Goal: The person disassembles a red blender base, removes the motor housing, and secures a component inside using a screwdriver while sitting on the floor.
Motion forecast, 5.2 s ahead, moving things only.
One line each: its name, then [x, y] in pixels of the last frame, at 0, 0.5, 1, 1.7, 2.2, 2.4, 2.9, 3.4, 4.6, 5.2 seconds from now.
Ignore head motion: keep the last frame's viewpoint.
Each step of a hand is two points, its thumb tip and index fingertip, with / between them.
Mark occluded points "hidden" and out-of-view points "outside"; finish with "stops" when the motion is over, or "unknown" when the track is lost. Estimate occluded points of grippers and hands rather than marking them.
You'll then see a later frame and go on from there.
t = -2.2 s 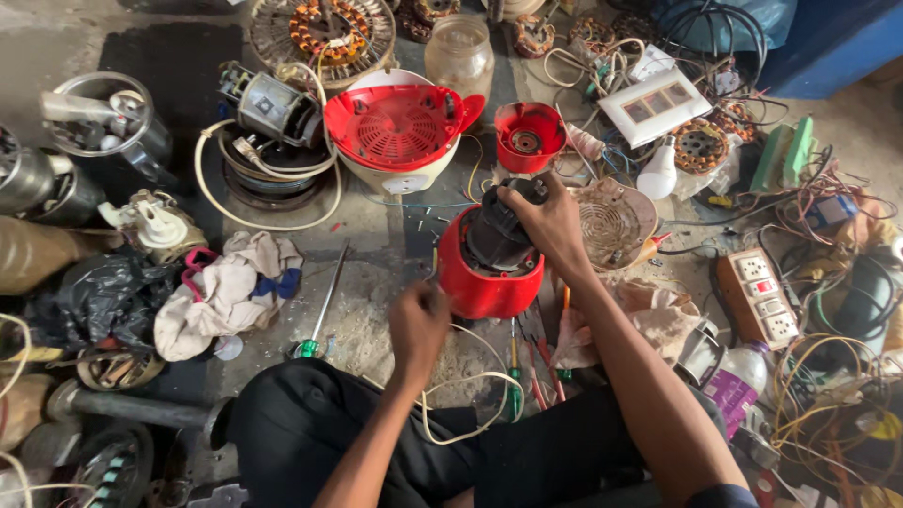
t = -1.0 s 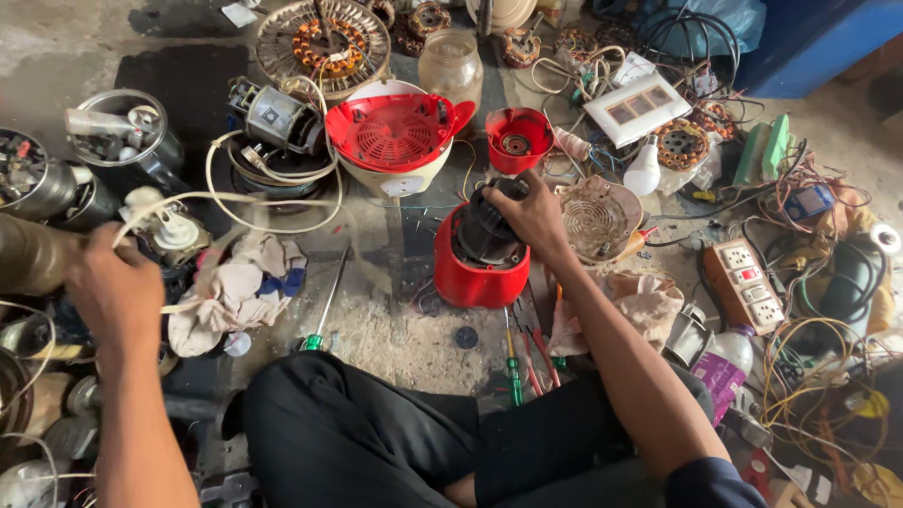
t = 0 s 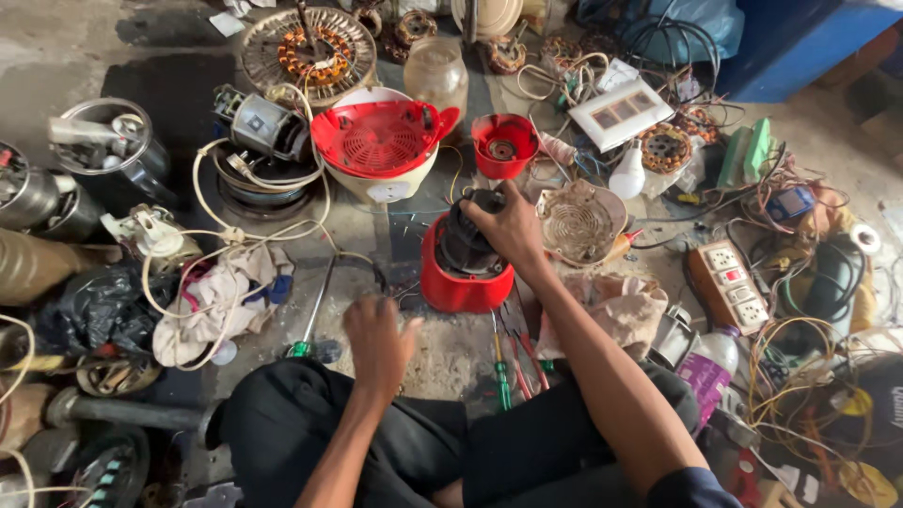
red blender base housing: [467, 277] [479, 272] [479, 273] [464, 344] [457, 371] [455, 366] [447, 365] [451, 367] [451, 360] [454, 359]
black blender motor: [476, 233] [478, 231] [479, 230] [465, 305] [457, 342] [455, 341] [452, 348] [459, 343] [460, 333] [466, 332]
left hand: [412, 328]/[389, 307] [477, 298]/[441, 208] [474, 294]/[457, 205] [464, 371]/[426, 277] [465, 397]/[422, 305] [464, 397]/[423, 305] [461, 399]/[421, 308] [459, 400]/[421, 306] [447, 347]/[429, 296] [445, 350]/[428, 295]
right hand: [464, 206]/[496, 193] [465, 206]/[502, 194] [466, 206]/[493, 195] [455, 282]/[481, 260] [442, 331]/[479, 296] [442, 339]/[476, 301] [442, 353]/[472, 313] [452, 341]/[485, 311] [451, 329]/[483, 304] [458, 326]/[489, 302]

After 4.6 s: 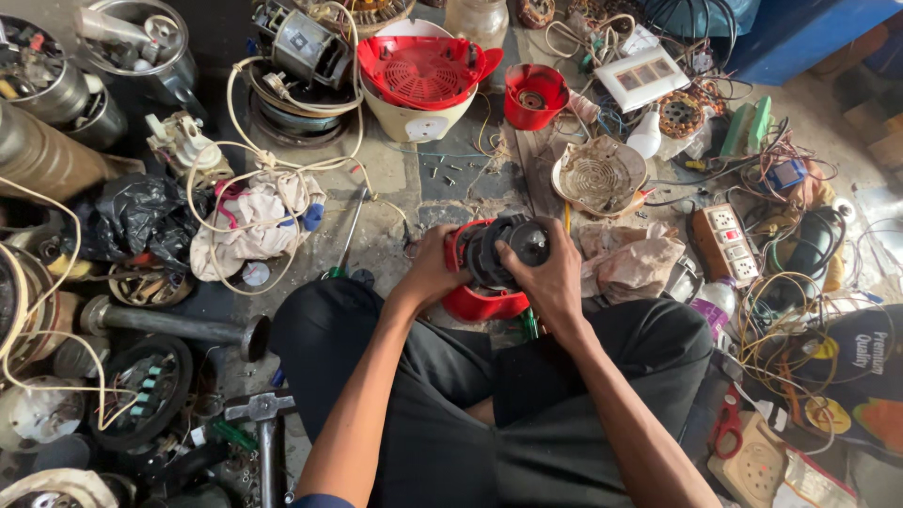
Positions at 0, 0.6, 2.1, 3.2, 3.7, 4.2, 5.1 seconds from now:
red blender base housing: [485, 285] [487, 285] [473, 271] [478, 270] [482, 268] [484, 271] [491, 275]
black blender motor: [506, 253] [511, 253] [508, 275] [511, 289] stops
left hand: [473, 277]/[457, 228] [471, 280]/[453, 229] [470, 276]/[458, 237] [473, 275]/[470, 234] [471, 274]/[479, 257] [469, 276]/[483, 259] [480, 283]/[482, 247]
right hand: [500, 247]/[530, 227] [506, 246]/[535, 226] [507, 300]/[526, 242] [506, 321]/[523, 262] [504, 319]/[522, 261] [503, 320]/[522, 262] [494, 310]/[526, 259]

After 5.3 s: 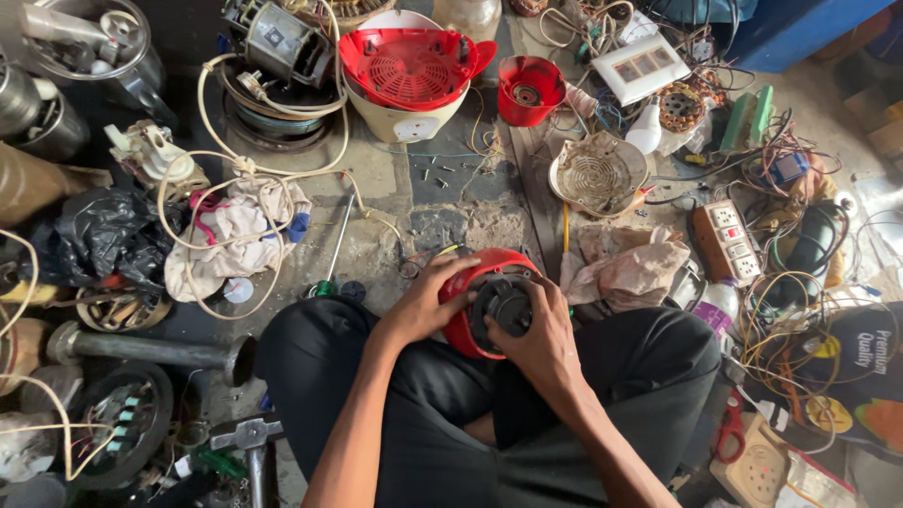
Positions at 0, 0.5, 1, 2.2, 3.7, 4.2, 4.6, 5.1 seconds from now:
red blender base housing: [488, 296] [477, 304] [478, 308] [484, 319] [501, 299] [525, 291] [546, 277] [542, 268]
black blender motor: [504, 310] [496, 302] [492, 298] [493, 306] [544, 278] [583, 278] [601, 268] [592, 255]
left hand: [474, 300]/[476, 260] [467, 285]/[469, 254] [460, 273]/[467, 254] [458, 275]/[458, 263] [480, 291]/[458, 282] [526, 308]/[478, 285] [547, 312]/[521, 290] [520, 287]/[531, 281]
right hand: [492, 325]/[525, 279] [494, 330]/[495, 274] [491, 320]/[486, 269] [489, 329]/[488, 274] [577, 293]/[583, 255] [559, 304]/[606, 258] [591, 275]/[604, 254] [595, 265]/[592, 248]

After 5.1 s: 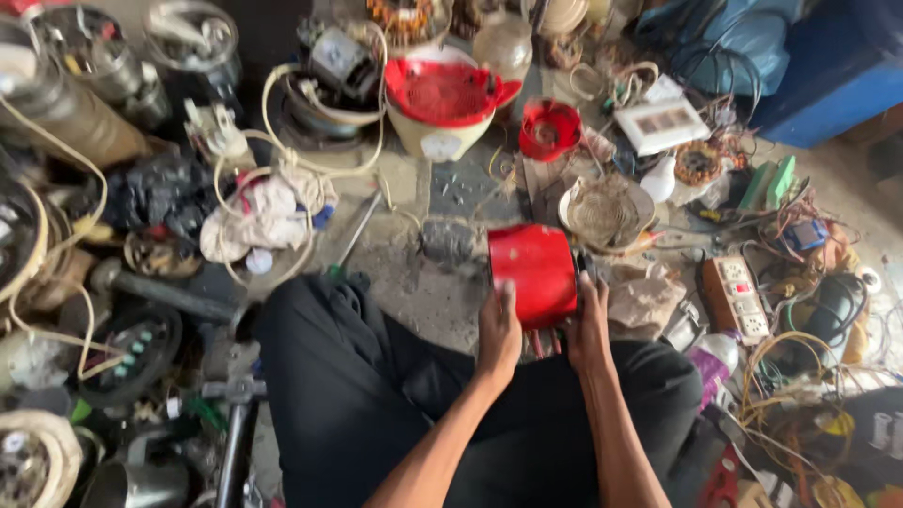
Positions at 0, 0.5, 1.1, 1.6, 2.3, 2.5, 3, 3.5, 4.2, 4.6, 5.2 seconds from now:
red blender base housing: [533, 275] [465, 261] [466, 265] [494, 275] [484, 275] [485, 276] [481, 281] [468, 278] [476, 276] stops
black blender motor: [580, 268] [499, 244] [480, 250] [495, 253] [489, 250] [491, 256] [487, 267] [475, 267] [481, 271] [487, 268] [505, 267]
small green-handled screwdriver: [517, 350] [517, 350] [517, 337] [517, 330] [548, 343] [556, 347] [549, 366] stops
red-handled pliers: [543, 341] [543, 341] [543, 341] [539, 299] [543, 315] hidden hidden hidden hidden hidden hidden
long flat metal file: [540, 208] [540, 208] [540, 208] [540, 208] [555, 245] [544, 235] [528, 223] stops
left hand: [508, 282]/[521, 283] [416, 281]/[442, 269] [427, 287]/[427, 306] [496, 296]/[468, 212] [475, 297]/[483, 211] [475, 303]/[489, 215] [475, 298]/[429, 222] [412, 251]/[426, 248] [428, 246]/[430, 236] [438, 248]/[435, 234] [458, 258]/[444, 233]
right hand: [584, 280]/[584, 268] [469, 274]/[530, 230] [445, 280]/[503, 232] [512, 337]/[526, 301] [544, 323]/[544, 311] [553, 322]/[559, 310] [532, 268]/[525, 248] [518, 264]/[515, 251] [519, 268]/[513, 251] [522, 268]/[504, 258] [538, 268]/[511, 260]

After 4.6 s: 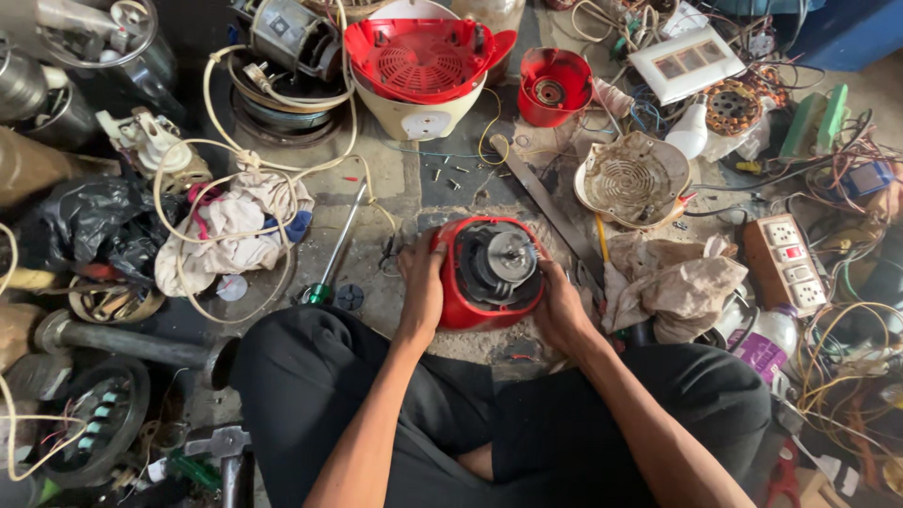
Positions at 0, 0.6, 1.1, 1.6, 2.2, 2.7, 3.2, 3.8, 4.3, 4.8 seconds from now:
black blender motor: [501, 262] [521, 261] [515, 263] [518, 264] [531, 264] [542, 261] [536, 262] [535, 262] [542, 261] [542, 261]
left hand: [441, 247]/[436, 229] [466, 261]/[446, 229] [488, 276]/[442, 230] [492, 275]/[444, 232] [514, 291]/[450, 235] [532, 321]/[460, 236] [529, 322]/[458, 237] [525, 321]/[458, 237] [522, 314]/[461, 239] [522, 313]/[460, 242]
right hand: [542, 259]/[518, 248] [560, 256]/[527, 249] [552, 260]/[527, 262] [551, 261]/[527, 246] [570, 260]/[544, 253] [580, 257]/[549, 249] [566, 252]/[545, 237] stops

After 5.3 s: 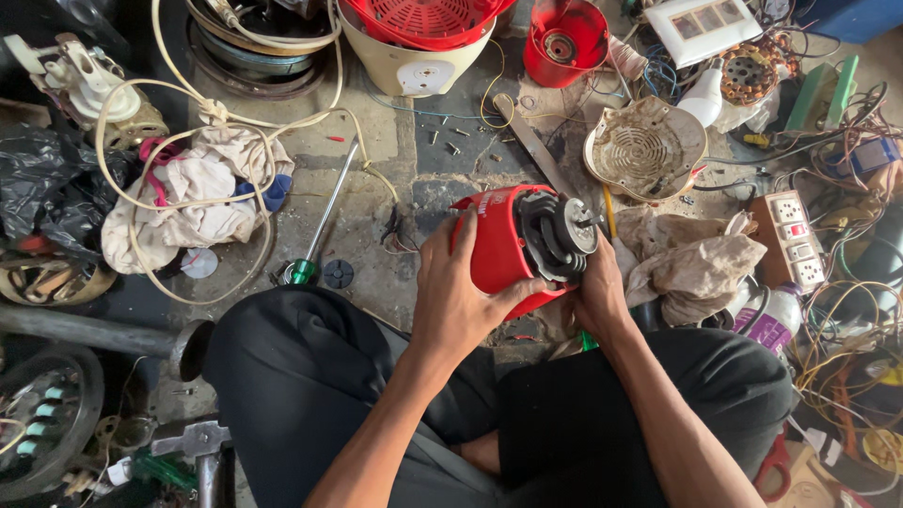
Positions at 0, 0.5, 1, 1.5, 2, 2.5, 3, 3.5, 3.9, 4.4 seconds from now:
red blender base housing: [511, 250] [495, 253] [488, 257] [489, 260] [487, 261] [493, 261] [497, 268] [494, 259] stops
black blender motor: [559, 234] [515, 241] [500, 244] [498, 248] [494, 251] [499, 250] [503, 257] [520, 278] stops
left hand: [543, 290]/[470, 207] [480, 255]/[443, 198] [460, 255]/[427, 204] [464, 242]/[433, 213] [460, 242]/[429, 222] [466, 243]/[443, 222] [457, 246]/[437, 226] [480, 245]/[458, 245] [492, 253]/[464, 243] [487, 249]/[458, 242]
right hand: [586, 223]/[561, 209] [556, 246]/[544, 207] [570, 239]/[548, 216] [558, 226]/[533, 224] [551, 235]/[531, 222] [552, 236]/[541, 218] [560, 241]/[546, 216] [488, 298]/[548, 239] [502, 298]/[547, 232] [495, 293]/[538, 229]

